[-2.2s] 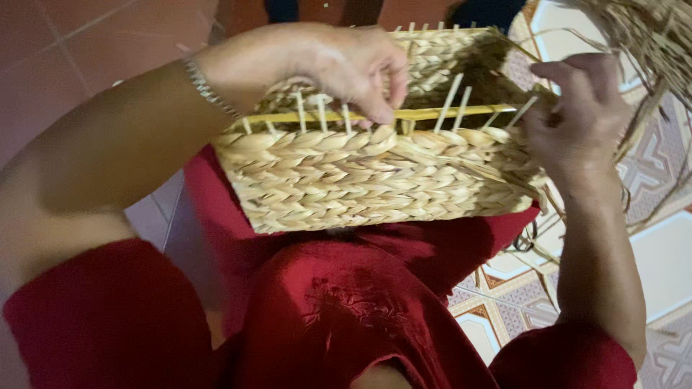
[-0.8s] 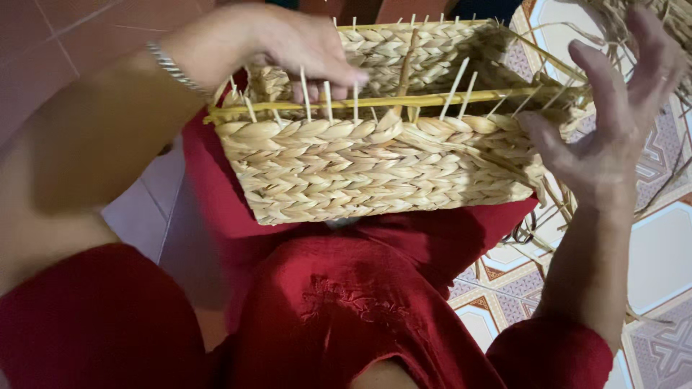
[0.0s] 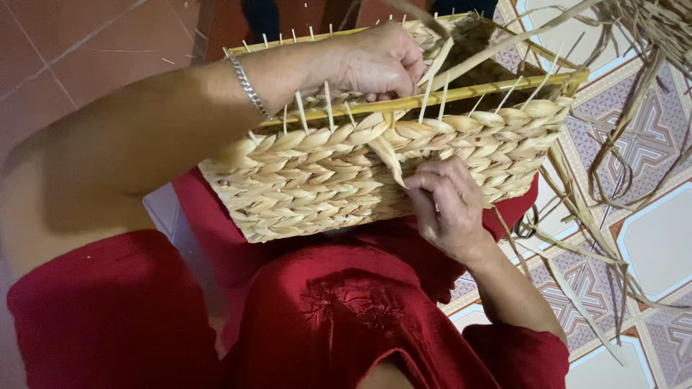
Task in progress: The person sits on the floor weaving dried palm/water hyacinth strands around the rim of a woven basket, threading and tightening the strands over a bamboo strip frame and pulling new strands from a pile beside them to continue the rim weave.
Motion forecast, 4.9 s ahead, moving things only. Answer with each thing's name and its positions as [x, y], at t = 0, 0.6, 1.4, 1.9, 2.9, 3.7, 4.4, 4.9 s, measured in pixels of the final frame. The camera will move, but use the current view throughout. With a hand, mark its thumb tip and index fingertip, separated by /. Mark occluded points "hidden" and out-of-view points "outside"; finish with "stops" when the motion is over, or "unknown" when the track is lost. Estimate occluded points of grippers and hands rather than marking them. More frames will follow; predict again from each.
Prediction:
woven rectangular basket: [384, 135] [381, 138] [377, 138] [377, 139] [384, 112] [383, 95] [382, 84] [368, 100]
dried water hyacinth weaving strands: [432, 108] [440, 74] [444, 70] [472, 94] [448, 185] [437, 136] [508, 92] [487, 115]
left hand: [411, 97]/[404, 93] [401, 101]/[410, 98] [417, 95]/[432, 95] [438, 90]/[475, 84] [243, 78]/[244, 74] [236, 31]/[236, 38] [251, 13]/[245, 21] [357, 82]/[363, 72]
right hand: [412, 179]/[416, 179] [391, 176]/[408, 134] [451, 128]/[461, 107] [424, 143]/[434, 112] [392, 78]/[373, 76] [445, 141]/[450, 135] [602, 135]/[607, 143] [518, 156]/[528, 152]

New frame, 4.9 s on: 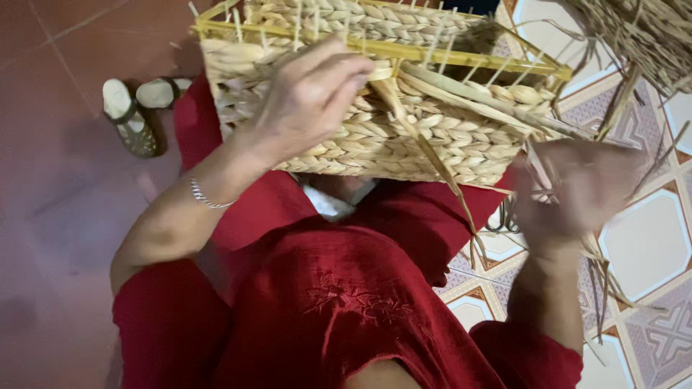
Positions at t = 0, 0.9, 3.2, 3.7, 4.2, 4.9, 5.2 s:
woven rectangular basket: [373, 92] [363, 95] [368, 111] [368, 115] [365, 115] [369, 93] [376, 93]
dried water hyacinth weaving strands: [487, 108] [446, 109] [416, 151] [407, 158] [413, 158] [439, 124] [429, 118]
long dried water hyacinth strand: hidden hidden [601, 271] [601, 271] [587, 246] [615, 162] [598, 155]
left hand: [363, 74]/[369, 64] [405, 117]/[410, 98] [358, 108]/[364, 105] [341, 108]/[351, 106] [353, 107]/[362, 102] [398, 102]/[382, 108] [403, 109]/[400, 108]
right hand: [511, 155]/[522, 150] [479, 65]/[482, 78] [541, 135]/[547, 137] [537, 161]/[536, 160] [524, 169]/[534, 171] [450, 107]/[463, 108] [430, 98]/[447, 95]

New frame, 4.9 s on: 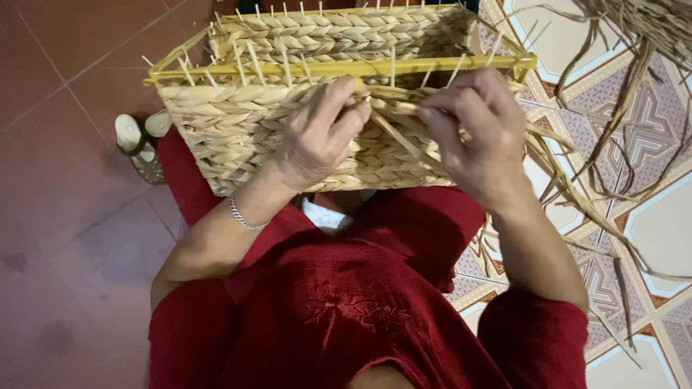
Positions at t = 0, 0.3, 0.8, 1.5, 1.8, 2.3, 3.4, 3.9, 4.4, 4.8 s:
dried water hyacinth weaving strands: [411, 124] [399, 119] [406, 120] [429, 110] [430, 101] [426, 108] [436, 106] [429, 99] [446, 103] [441, 111]
long dried water hyacinth strand: [546, 162] [523, 156] [528, 165] [568, 186] [575, 197] [581, 196] [594, 200] [621, 218] [616, 210] [622, 207]
left hand: [369, 105]/[353, 113] [372, 112]/[367, 113] [379, 78]/[381, 70] [383, 74]/[397, 63] [371, 108]/[408, 76] [395, 96]/[386, 84] [411, 68]/[428, 55] [386, 111]/[434, 16] [423, 92]/[427, 73] [414, 93]/[408, 97]
right hand: [419, 105]/[430, 106] [398, 98]/[413, 94] [421, 94]/[427, 92] [434, 128]/[445, 119] [438, 90]/[438, 95] [430, 82]/[451, 68] [433, 131]/[457, 127] [451, 89]/[462, 100] [466, 81]/[485, 76] [445, 71]/[475, 77]

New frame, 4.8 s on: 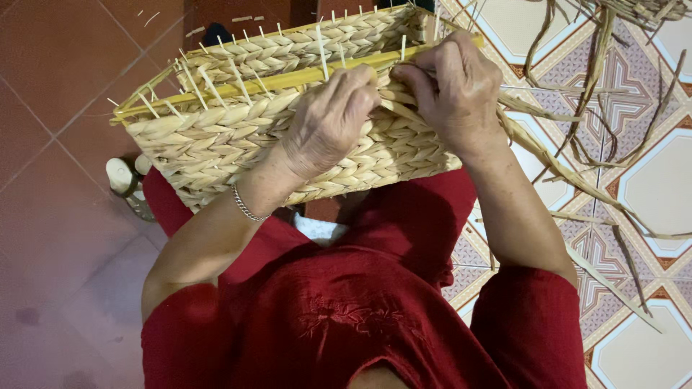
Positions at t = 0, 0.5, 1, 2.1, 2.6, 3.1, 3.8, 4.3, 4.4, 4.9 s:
woven rectangular basket: [301, 108] [299, 109] [298, 107] [300, 106] [298, 114] [307, 137] [287, 123] [298, 133] [309, 127] [292, 119]
dried water hyacinth weaving strands: [402, 103] [416, 95] [411, 90] [431, 91] [441, 91] [422, 135] [398, 143] [430, 137] [444, 114] [444, 114]
long dried water hyacinth strand: [546, 160] [555, 169] [547, 161] [568, 172] [581, 184] hidden hidden hidden hidden hidden
pair of dried water hyacinth strands: hidden hidden hidden hidden hidden hidden [549, 244] [579, 182] [588, 176] [535, 145]
left hand: [374, 90]/[368, 94] [361, 58]/[373, 40] [365, 53]/[377, 40] [389, 92]/[381, 97] [401, 51]/[392, 46] [331, 80]/[333, 70] [272, 87]/[275, 74] [323, 77]/[330, 52] [333, 70]/[346, 40] [439, 141]/[441, 123]
right hand: [400, 65]/[429, 65] [435, 78]/[452, 80] [420, 116]/[423, 99] [428, 62]/[468, 56] [476, 78]/[488, 87] [533, 168]/[534, 166] [540, 196]/[540, 197] [604, 184]/[608, 183] [610, 177]/[616, 176] [565, 148]/[569, 155]

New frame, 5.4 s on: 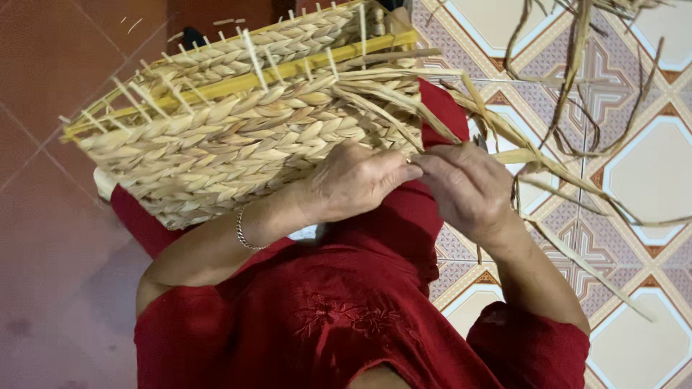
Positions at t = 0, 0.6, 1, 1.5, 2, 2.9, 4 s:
dried water hyacinth weaving strands: [395, 92] [369, 89] [351, 81] [359, 85] [381, 82] [393, 83] [401, 83]
pair of dried water hyacinth strands: [519, 159] [505, 88] [490, 92] [496, 95] [501, 116] [533, 119] [531, 135]
left hand: [415, 175]/[399, 168] [346, 71]/[336, 70] [344, 107]/[337, 105] [342, 81]/[342, 85] [339, 43]/[349, 23] [372, 106]/[372, 80] [359, 36]/[357, 28]
right hand: [415, 163]/[421, 153] [389, 49]/[402, 51] [364, 83]/[379, 74] [369, 70]/[381, 66] [377, 118]/[409, 81] [395, 45]/[406, 43] [423, 69]/[434, 76]

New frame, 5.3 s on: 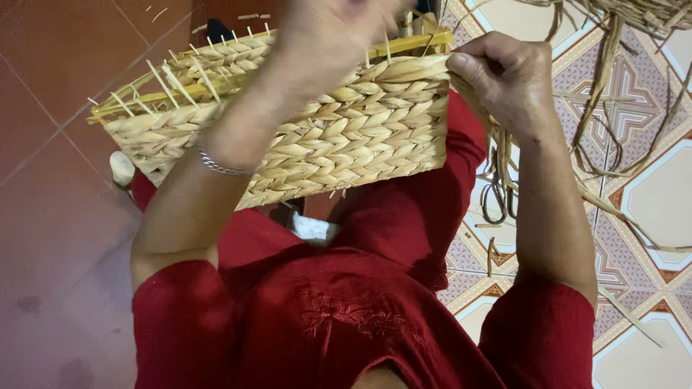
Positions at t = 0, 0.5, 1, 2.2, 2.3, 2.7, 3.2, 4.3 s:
woven rectangular basket: [281, 117] [280, 110] [280, 103] [279, 116] [277, 117] [273, 119] [275, 121] [277, 110]
dried water hyacinth weaving strands: [432, 68] [436, 69] [444, 75] [439, 87] [440, 86] [465, 95] [472, 123] [455, 88]
pair of dried water hyacinth strands: [508, 135] [559, 167] [539, 153] [539, 165] [541, 163] [556, 159] [553, 157] [550, 146]
left hand: [401, 28]/[405, 20] [383, 65]/[437, 42] [432, 78]/[434, 40] [405, 45]/[408, 39] [412, 44]/[412, 32] [419, 67]/[405, 48] [414, 68]/[410, 57] [418, 73]/[418, 70]
right hand: [457, 59]/[457, 54] [465, 57]/[469, 56] [465, 42]/[463, 40] [452, 76]/[463, 84] [447, 70]/[456, 83] [502, 96]/[496, 96] [514, 178]/[516, 173] [424, 108]/[430, 90]

